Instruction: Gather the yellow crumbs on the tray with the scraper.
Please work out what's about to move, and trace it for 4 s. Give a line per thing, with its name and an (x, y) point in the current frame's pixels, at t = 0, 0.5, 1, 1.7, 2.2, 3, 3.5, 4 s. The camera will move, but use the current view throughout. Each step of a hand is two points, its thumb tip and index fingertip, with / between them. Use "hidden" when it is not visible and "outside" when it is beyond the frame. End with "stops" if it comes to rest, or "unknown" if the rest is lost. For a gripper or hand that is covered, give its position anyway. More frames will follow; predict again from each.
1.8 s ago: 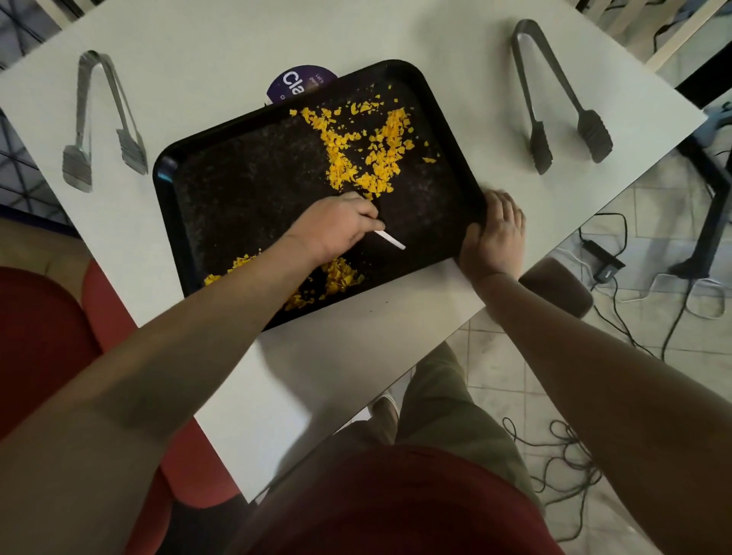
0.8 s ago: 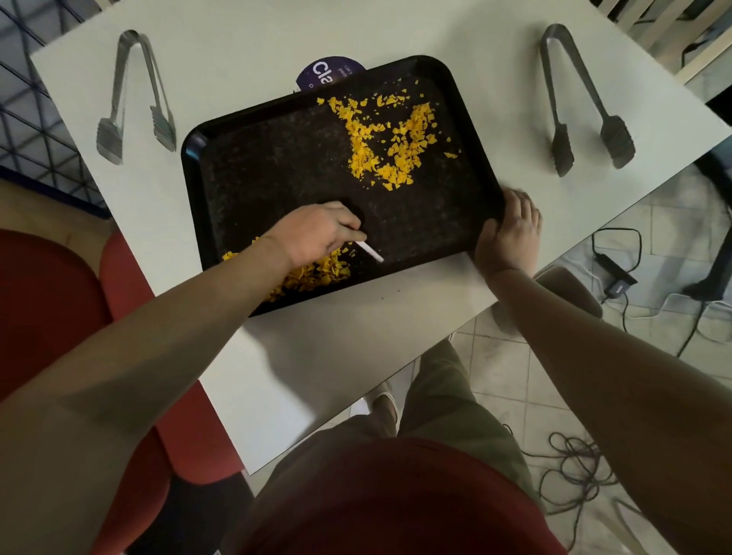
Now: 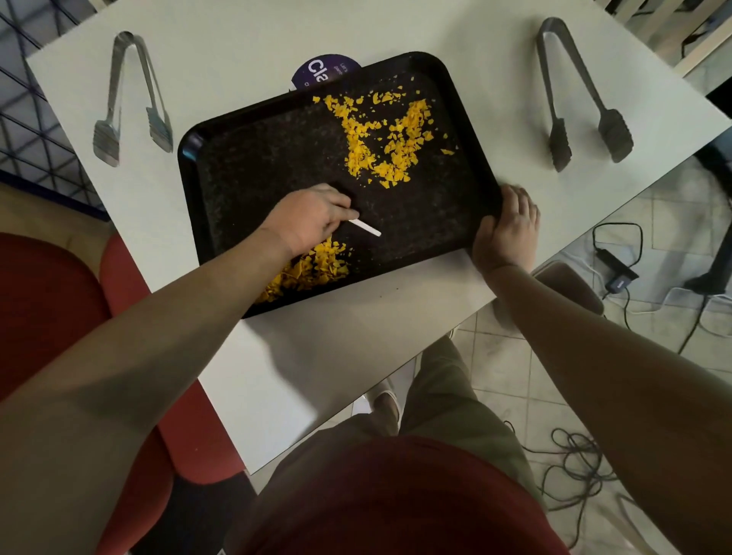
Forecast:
small white scraper: (365, 227) (396, 240) (380, 240) (383, 252) (381, 256) (374, 239) (327, 192) (339, 165)
dense pile of yellow crumbs: (309, 269) (321, 271) (315, 271) (262, 266) stops
left hand: (333, 218)/(353, 211) (367, 225)/(388, 223) (353, 225)/(374, 219) (364, 244)/(366, 248) (369, 246)/(354, 244) (361, 240)/(361, 245) (311, 199)/(315, 203) (324, 175)/(328, 170)
right hand: (493, 216)/(507, 183) (492, 216)/(505, 183) (493, 216)/(506, 182) (493, 216)/(504, 182) (493, 217)/(506, 181) (499, 200)/(500, 184) (473, 129)/(467, 109) (454, 94)/(445, 78)

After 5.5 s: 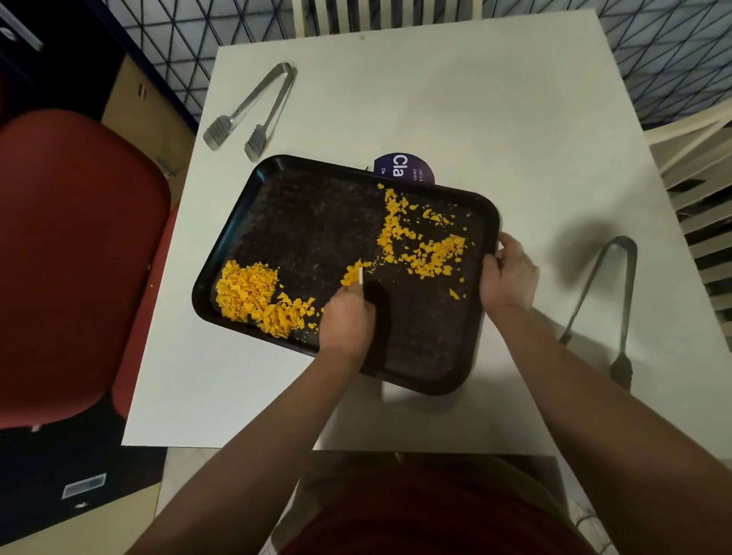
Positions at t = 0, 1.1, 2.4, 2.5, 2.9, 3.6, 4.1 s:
small white scraper: (360, 276) (379, 255) (341, 287) (325, 300) (337, 211) (323, 279) (401, 254)
dense pile of yellow crumbs: (257, 298) (257, 298) (284, 313) (282, 314) (285, 310) (280, 307) (267, 299)
left hand: (359, 298)/(355, 297) (382, 273)/(380, 274) (312, 280)/(321, 280) (296, 286)/(309, 288) (313, 213)/(324, 205) (297, 277)/(316, 268) (388, 268)/(391, 261)

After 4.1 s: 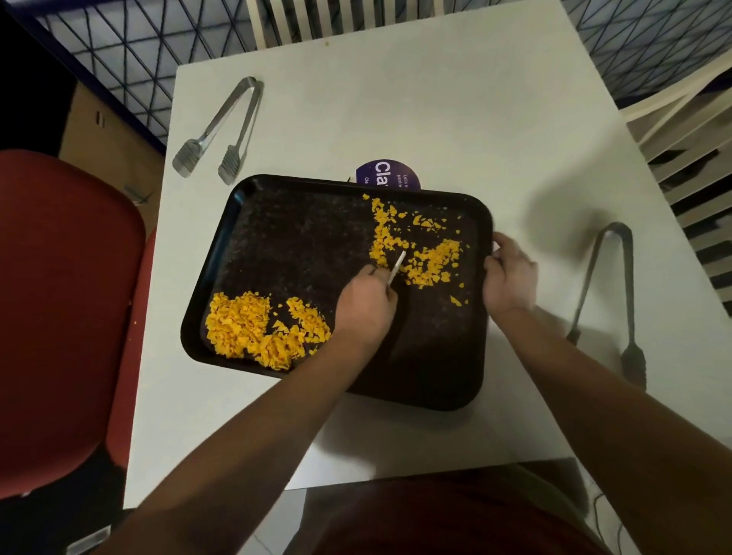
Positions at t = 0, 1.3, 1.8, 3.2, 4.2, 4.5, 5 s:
small white scraper: (397, 266) (452, 311) (412, 296) (424, 293) (372, 277) (340, 254) (356, 277)
left hand: (386, 282)/(388, 274) (444, 328)/(447, 313) (411, 317)/(407, 310) (418, 315)/(414, 313) (379, 299)/(375, 300) (322, 265)/(323, 256) (325, 283)/(338, 271)
right hand: (493, 258)/(491, 234) (501, 256)/(493, 233) (501, 258)/(492, 234) (491, 242)/(492, 230) stops

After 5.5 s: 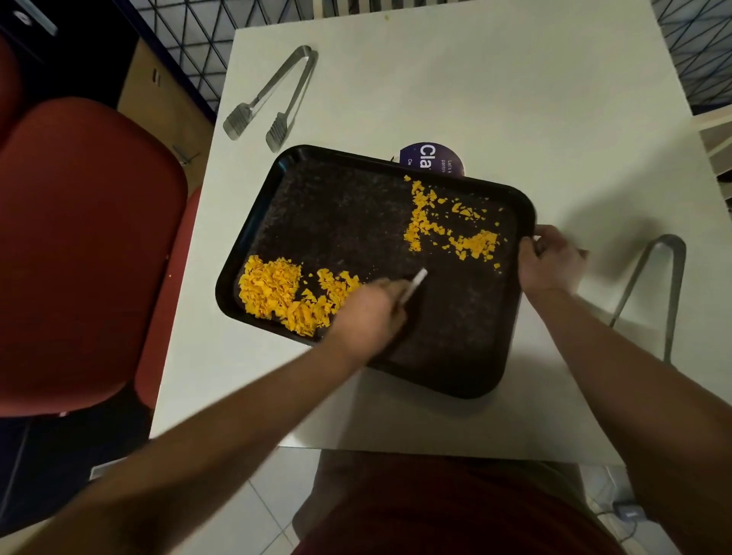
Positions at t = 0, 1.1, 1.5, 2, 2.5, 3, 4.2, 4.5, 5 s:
small white scraper: (414, 284) (359, 270) (268, 209) (285, 222) (349, 206) (340, 229) (263, 242) (270, 261) (299, 220)
dense pile of yellow crumbs: (288, 295) (282, 310) (280, 295) (280, 295) (280, 295) (280, 295) (280, 295) (282, 296) (322, 299)
left hand: (401, 308)/(410, 286) (361, 294)/(363, 289) (250, 227)/(254, 217) (267, 232)/(272, 225) (338, 223)/(343, 214) (338, 242)/(336, 235) (238, 243)/(248, 236) (243, 258)/(256, 253) (282, 218)/(292, 212)

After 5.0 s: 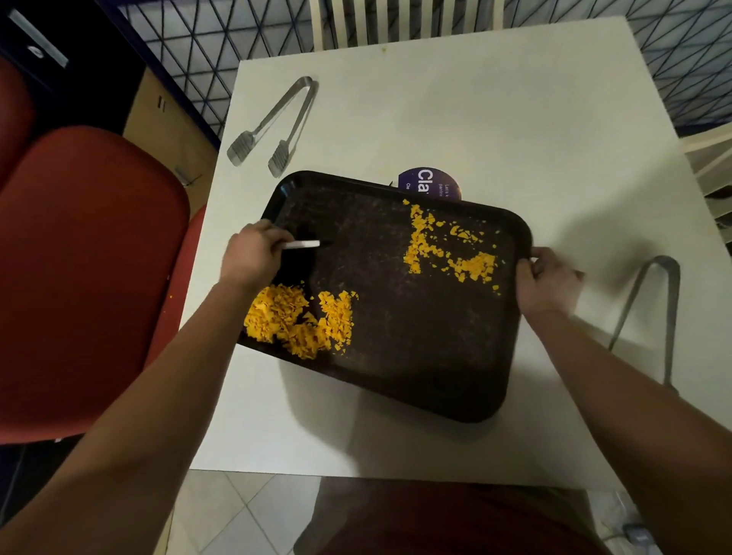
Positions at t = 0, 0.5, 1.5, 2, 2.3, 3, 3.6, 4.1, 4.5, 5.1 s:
small white scraper: (301, 244) (371, 250) (436, 236) (439, 214) (400, 204) (384, 202) (420, 211) (419, 210) (466, 230) (475, 260)
left hand: (284, 242)/(295, 236) (352, 241)/(362, 240) (413, 232)/(425, 225) (421, 215)/(432, 204) (376, 218)/(385, 206) (370, 215)/(374, 200) (404, 216)/(412, 201) (401, 217)/(409, 203) (447, 227)/(460, 219) (466, 280)/(468, 260)

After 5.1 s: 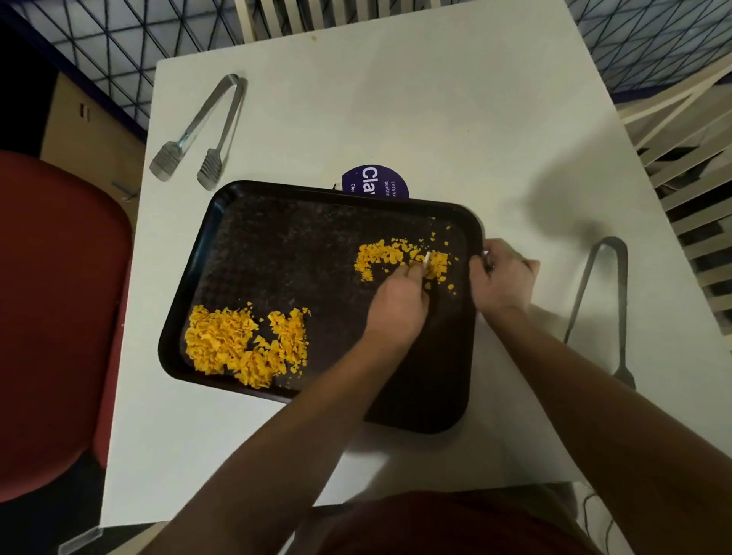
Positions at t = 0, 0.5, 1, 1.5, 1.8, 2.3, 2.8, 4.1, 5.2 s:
small white scraper: (427, 261) (343, 229) (385, 266) (404, 231) (376, 278) (411, 288) (401, 278) (394, 278) (359, 288)
scattered patch of yellow crumbs: (400, 259) (400, 261) (402, 269) (400, 272) (399, 276) (394, 275) (386, 274) stops
left hand: (420, 283)/(420, 261) (331, 242)/(339, 224) (355, 264)/(376, 261) (382, 225)/(400, 217) (347, 269)/(367, 269) (401, 306)/(404, 285) (395, 302)/(394, 285) (391, 300)/(391, 290) (344, 278)/(341, 282)

